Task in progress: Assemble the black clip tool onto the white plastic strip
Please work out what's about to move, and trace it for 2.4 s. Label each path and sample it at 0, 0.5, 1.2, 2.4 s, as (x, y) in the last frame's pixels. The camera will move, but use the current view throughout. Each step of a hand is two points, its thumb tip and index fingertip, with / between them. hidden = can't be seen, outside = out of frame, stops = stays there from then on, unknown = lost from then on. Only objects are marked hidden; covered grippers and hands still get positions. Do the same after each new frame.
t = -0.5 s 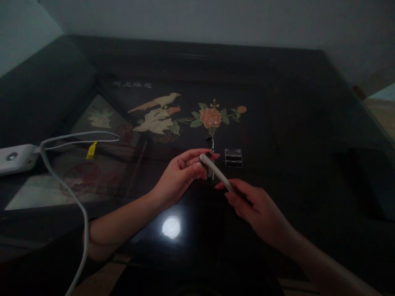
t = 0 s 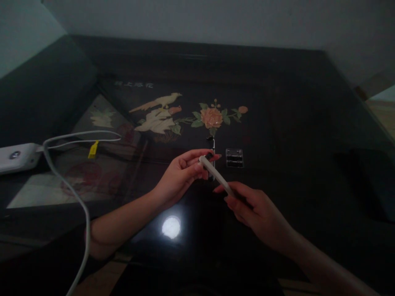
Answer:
right hand: (222, 197)/(212, 193) (224, 194)/(213, 191) (223, 196)/(212, 194) (226, 190)/(215, 186)

